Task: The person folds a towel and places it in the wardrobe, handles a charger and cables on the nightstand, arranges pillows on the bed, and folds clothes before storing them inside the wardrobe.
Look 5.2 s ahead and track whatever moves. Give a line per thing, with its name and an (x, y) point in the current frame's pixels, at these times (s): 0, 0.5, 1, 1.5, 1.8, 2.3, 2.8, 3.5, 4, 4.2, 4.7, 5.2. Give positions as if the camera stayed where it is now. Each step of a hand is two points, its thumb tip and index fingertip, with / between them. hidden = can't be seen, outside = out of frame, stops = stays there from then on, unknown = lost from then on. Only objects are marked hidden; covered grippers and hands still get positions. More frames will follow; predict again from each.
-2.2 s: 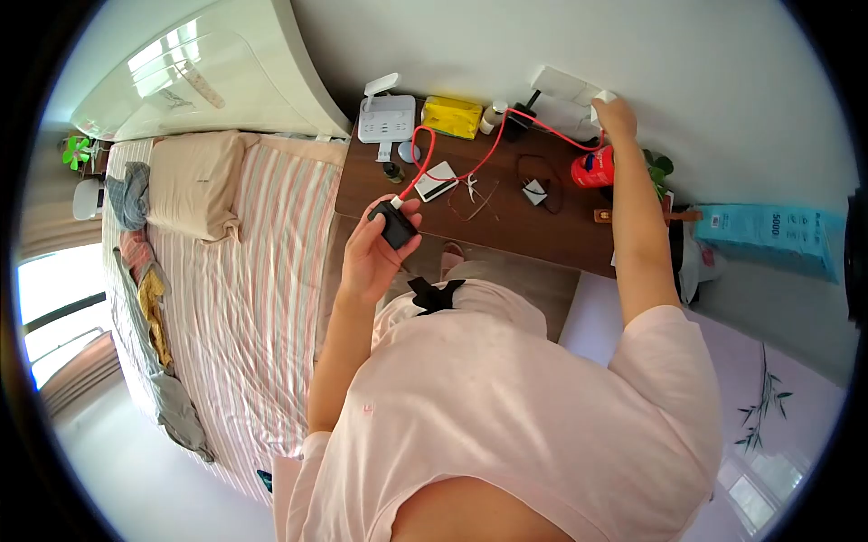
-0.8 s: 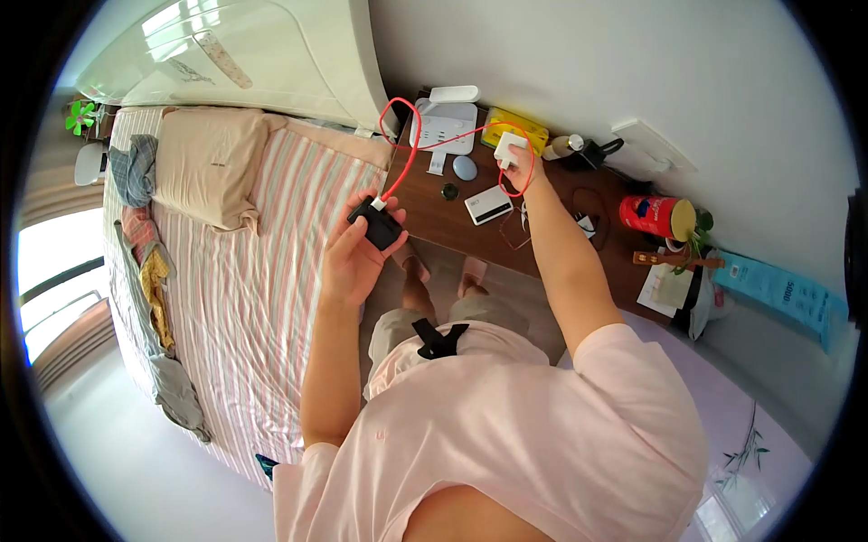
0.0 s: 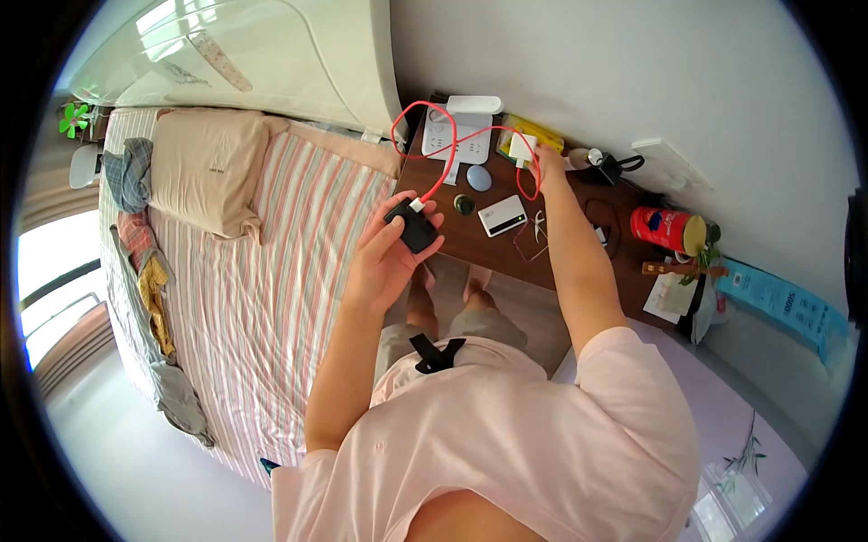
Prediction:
small black case: (411, 226) (443, 215) (437, 222) (412, 233) (406, 260) (414, 234) (415, 223) (419, 225) (421, 223) (418, 222) (422, 232) (452, 240)
red charging cable: (423, 156) (442, 92) (470, 114) (495, 88) (490, 88) (496, 91) (511, 90) (520, 125) (555, 150) stops
small green bottle: (464, 205) (464, 205) (464, 205) (464, 205) (464, 205) (464, 205) (464, 205) (464, 205) (464, 205) (465, 202) (481, 200) (604, 202)
left hand: (399, 219)/(411, 195) (435, 204)/(445, 184) (441, 209)/(446, 191) (412, 222)/(416, 209) (402, 249)/(408, 236) (419, 212)/(420, 216) (426, 213)/(423, 212) (433, 223)/(423, 211) (436, 227)/(424, 208) (434, 229)/(422, 208) (435, 243)/(426, 217) (464, 252)/(456, 224)
right hand: (531, 147)/(532, 142) (484, 200)/(480, 179) (462, 215)/(462, 198) (501, 198)/(511, 191) (512, 189)/(516, 183) (496, 183)/(495, 181) (512, 188)/(502, 183) (515, 224)/(514, 223) (473, 222)/(477, 194) (464, 218)/(470, 190) (476, 212)/(487, 194) (605, 204)/(607, 206)

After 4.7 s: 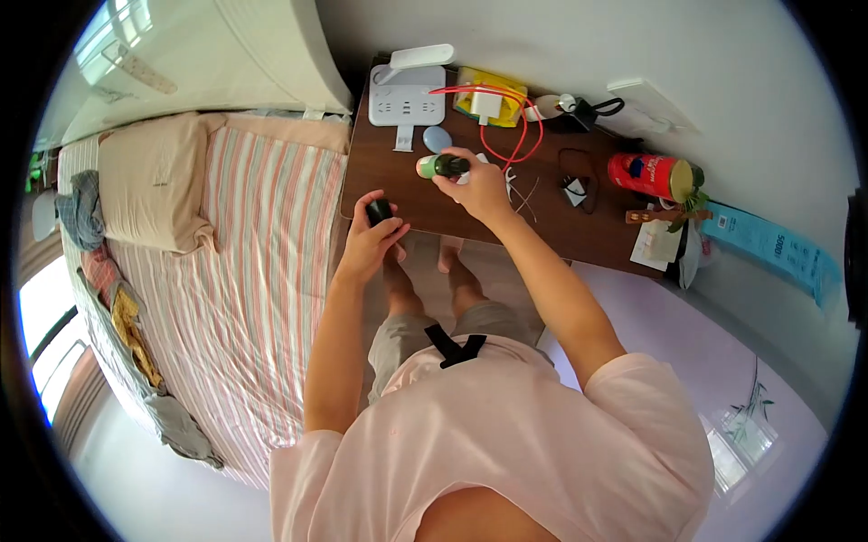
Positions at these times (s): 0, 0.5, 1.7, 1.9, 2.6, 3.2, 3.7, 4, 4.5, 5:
small black case: (378, 211) (415, 215) hidden hidden (427, 182) (409, 196) (403, 172) (416, 199) (388, 195) (390, 190)
red charging cable: (519, 100) (519, 100) (523, 107) (527, 101) (515, 103) (504, 69) (510, 94) (519, 113) (491, 72) (487, 57)
small green bottle: (442, 165) (582, 153) (549, 135) stops
light blue oval earbud case: (437, 138) (437, 138) (436, 139) (437, 138) (433, 149) (422, 161) (426, 163) (421, 168) (410, 175) (414, 178)
left hand: (396, 222)/(381, 193) (429, 227)/(417, 196) (436, 149)/(425, 150) (446, 145)/(420, 144) (434, 153)/(427, 151) (414, 166)/(418, 157) (427, 169)/(414, 152) (414, 168)/(413, 168) (404, 175)/(404, 164) (411, 176)/(408, 166)
right hand: (438, 179)/(448, 157) (584, 155)/(586, 157) (502, 168)/(497, 172) (477, 148)/(476, 146) (453, 141)/(450, 143) (443, 149)/(444, 150) (429, 156)/(429, 155) (430, 155)/(430, 160) (437, 162)/(426, 158) (433, 166)/(438, 166)

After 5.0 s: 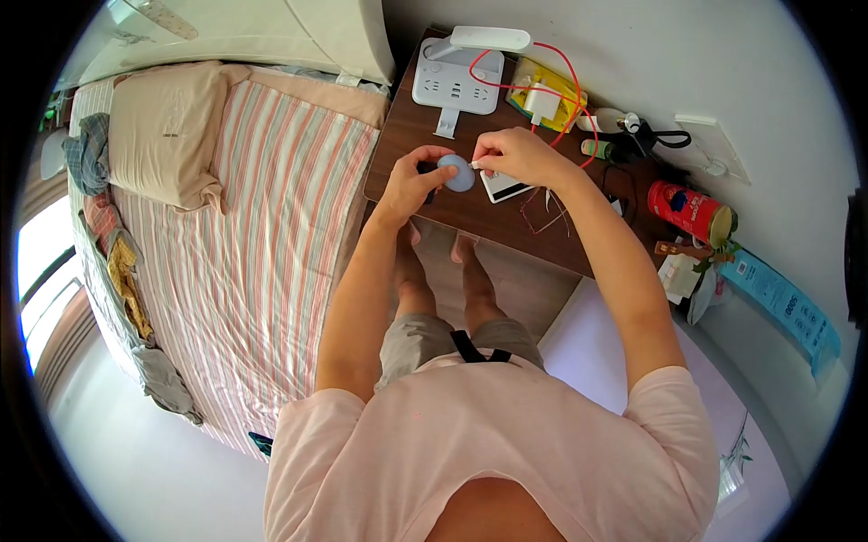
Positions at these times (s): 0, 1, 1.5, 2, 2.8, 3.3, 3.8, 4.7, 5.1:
small black case: (427, 182) (420, 171) (417, 172) (417, 195) (391, 236) (363, 229) (427, 198) (446, 190) (435, 192)
white charger plug: (542, 102) (538, 97) (530, 98) (548, 110) (687, 125) (743, 199) (732, 192) (734, 181) (734, 185)
red charging cable: (559, 54) (585, 67) (593, 74) (572, 49) (538, 149) (577, 192) (575, 188) (570, 191) (571, 199)
light blue oval earbud case: (456, 172) (442, 174) (440, 173) (444, 178) (424, 216) (387, 199) (446, 173) (466, 169) (452, 174)
left hand: (454, 170)/(451, 157) (442, 170)/(436, 161) (441, 169)/(436, 161) (440, 174)/(439, 163) (420, 214)/(419, 196) (378, 194)/(378, 182) (442, 164)/(437, 159) (463, 158)/(457, 155) (453, 167)/(445, 162)
right hand: (481, 164)/(486, 164) (528, 111)/(551, 94) (522, 114)/(547, 89) (540, 137)/(557, 86) (681, 138)/(684, 108) (748, 196)/(744, 196) (730, 188)/(741, 194) (730, 173)/(742, 186) (621, 241)/(627, 230)

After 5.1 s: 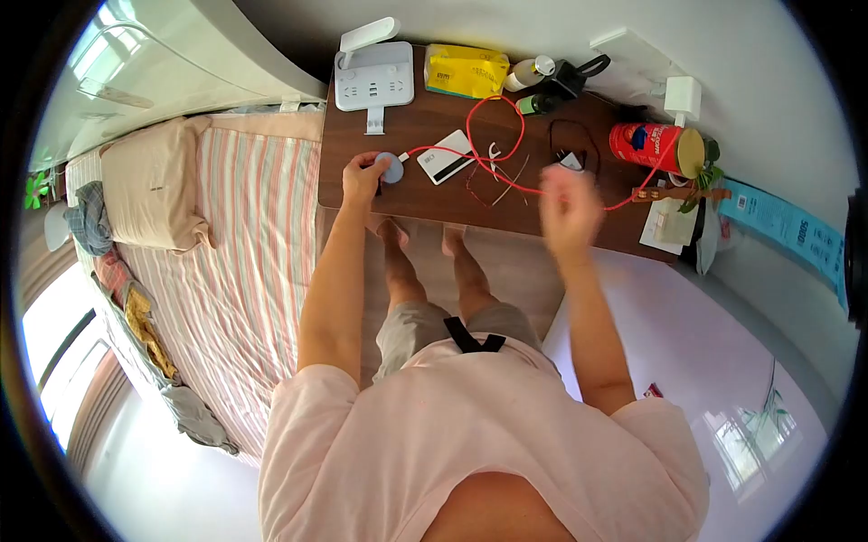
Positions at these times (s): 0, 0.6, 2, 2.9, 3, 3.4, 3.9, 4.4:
small black case: (377, 187) (374, 163) (377, 211) (287, 272) (285, 281) (332, 339) (424, 360) (411, 355)
left hand: (387, 160)/(382, 157) (391, 156)/(377, 148) (339, 224)/(354, 215) (276, 275)/(280, 250) (274, 284)/(276, 253) (310, 346)/(307, 302) (398, 360)/(401, 319) (382, 356)/(387, 320)
right hand: (548, 186)/(552, 172) (484, 214)/(487, 195) (381, 225)/(383, 201) (294, 289)/(281, 268) (291, 297)/(275, 278) (348, 354)/(341, 345) (444, 377)/(451, 381) (427, 387)/(424, 360)

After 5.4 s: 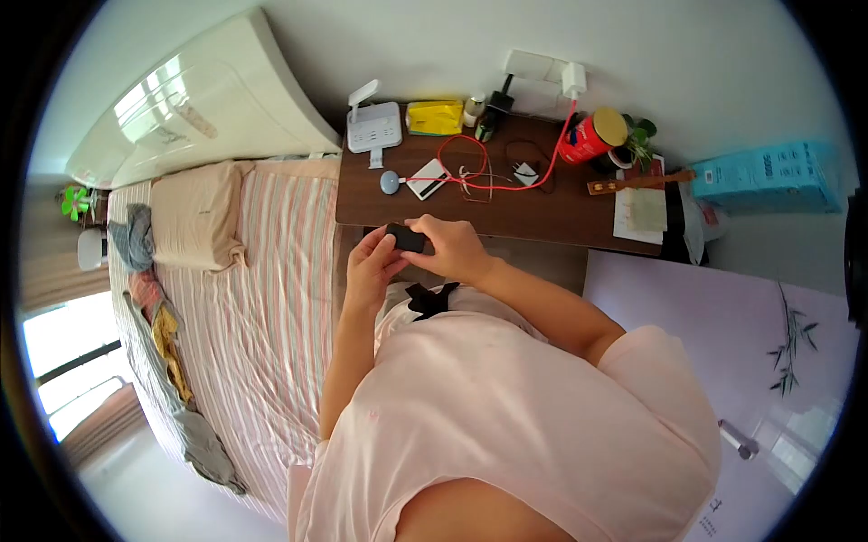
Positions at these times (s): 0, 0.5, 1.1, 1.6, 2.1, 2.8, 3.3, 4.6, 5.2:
small black case: (406, 238) (385, 239) (324, 253) (279, 259) (254, 271) hidden hidden hidden (250, 261)
striped bed sheet: (251, 341) (251, 341) (251, 341) (251, 341) (265, 340) (291, 324) (295, 328) (298, 329) (287, 355)
left hand: (387, 236)/(394, 228) (374, 238)/(377, 230) (318, 243)/(324, 240) (277, 257)/(283, 249) (244, 257)/(251, 255) (259, 168)/(262, 181) (266, 165)/(269, 173) (260, 160)/(266, 164) (236, 265)/(241, 264)
right hand: (408, 258)/(414, 232) (388, 253)/(382, 226) (324, 264)/(311, 238) (266, 273)/(264, 251) (313, 199)/(320, 192) (309, 177)/(315, 172) (314, 172)/(318, 164) (316, 160)/(323, 157) (287, 189)/(289, 184)

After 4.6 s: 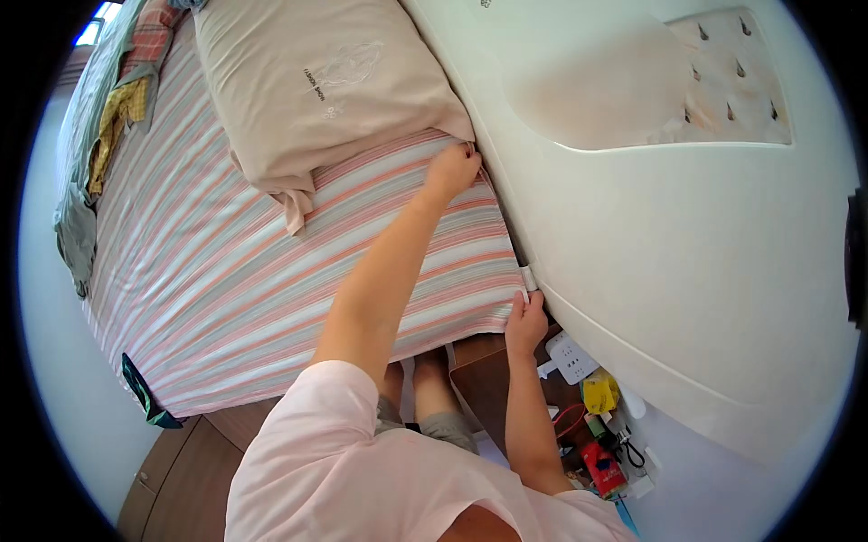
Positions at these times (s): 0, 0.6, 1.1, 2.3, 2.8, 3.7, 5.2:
small black case: hidden (300, 235) (261, 300) hidden hidden hidden (235, 230)
beige pillow: (325, 84) (294, 80) (281, 93) (352, 194) (340, 189) (340, 177) (340, 177)
striped bed sheet: (267, 280) (229, 264) stops
left hand: (476, 157)/(471, 167) (276, 211)/(282, 214) (237, 277)/(243, 279) (326, 377)/(323, 377) (286, 290)/(277, 273) (231, 218)/(235, 221) (223, 209)/(224, 202)
right hand: (520, 293)/(527, 297) (455, 259)/(462, 247) (441, 117)/(438, 137) (521, 303)/(524, 306) (401, 232)/(416, 194) (350, 196)/(365, 152) (340, 122)/(334, 131)

